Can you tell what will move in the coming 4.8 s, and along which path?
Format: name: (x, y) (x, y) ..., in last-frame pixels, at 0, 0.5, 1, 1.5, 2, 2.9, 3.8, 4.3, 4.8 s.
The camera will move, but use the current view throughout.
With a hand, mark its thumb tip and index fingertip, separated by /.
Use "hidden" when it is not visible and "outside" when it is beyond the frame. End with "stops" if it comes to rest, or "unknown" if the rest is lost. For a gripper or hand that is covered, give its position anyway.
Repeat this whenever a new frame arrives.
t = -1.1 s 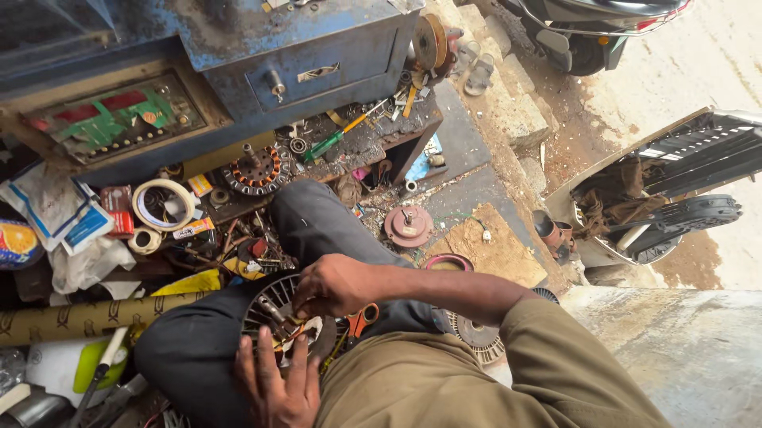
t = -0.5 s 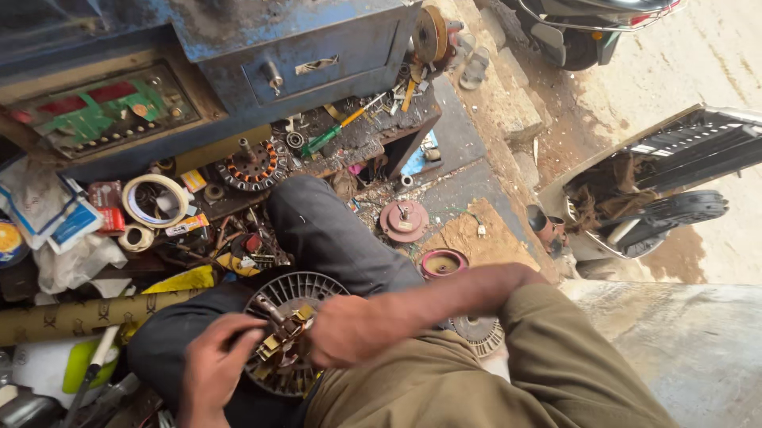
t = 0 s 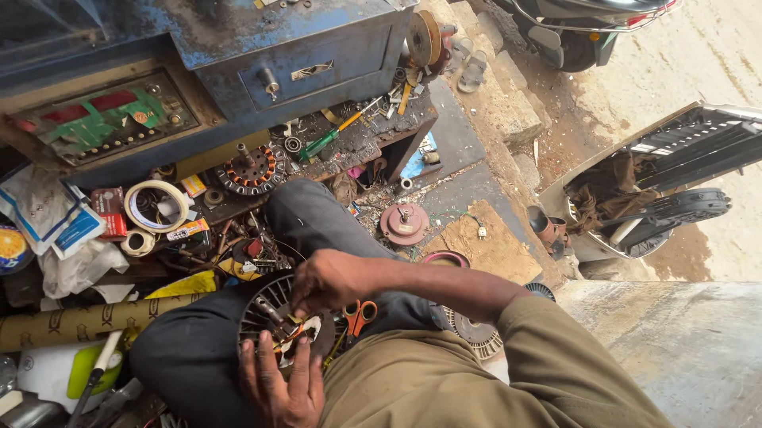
left hand: (318, 357)/(305, 339) (214, 352)/(205, 343) (254, 327)/(237, 320) stops
right hand: (299, 317)/(294, 311) (314, 275)/(300, 235) (369, 310)/(354, 273) (363, 307)/(351, 271) (364, 308)/(352, 271) (355, 302)/(339, 262) (259, 228)/(255, 192) (291, 263)/(272, 229) (299, 263)/(281, 232)

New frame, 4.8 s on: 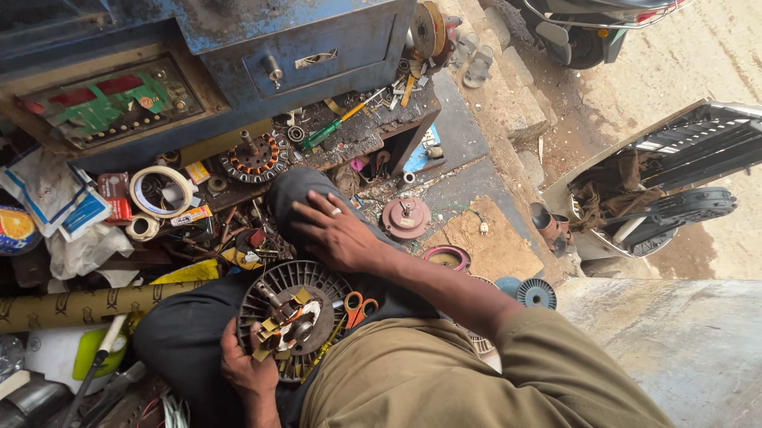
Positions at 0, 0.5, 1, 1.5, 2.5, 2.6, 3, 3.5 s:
right hand: (299, 249)/(282, 219) (264, 212)/(255, 193) (266, 216)/(258, 205) (264, 228)/(258, 204) (290, 241)/(270, 195) (286, 238)/(270, 189) (319, 263)/(302, 221) (312, 254)/(303, 208)

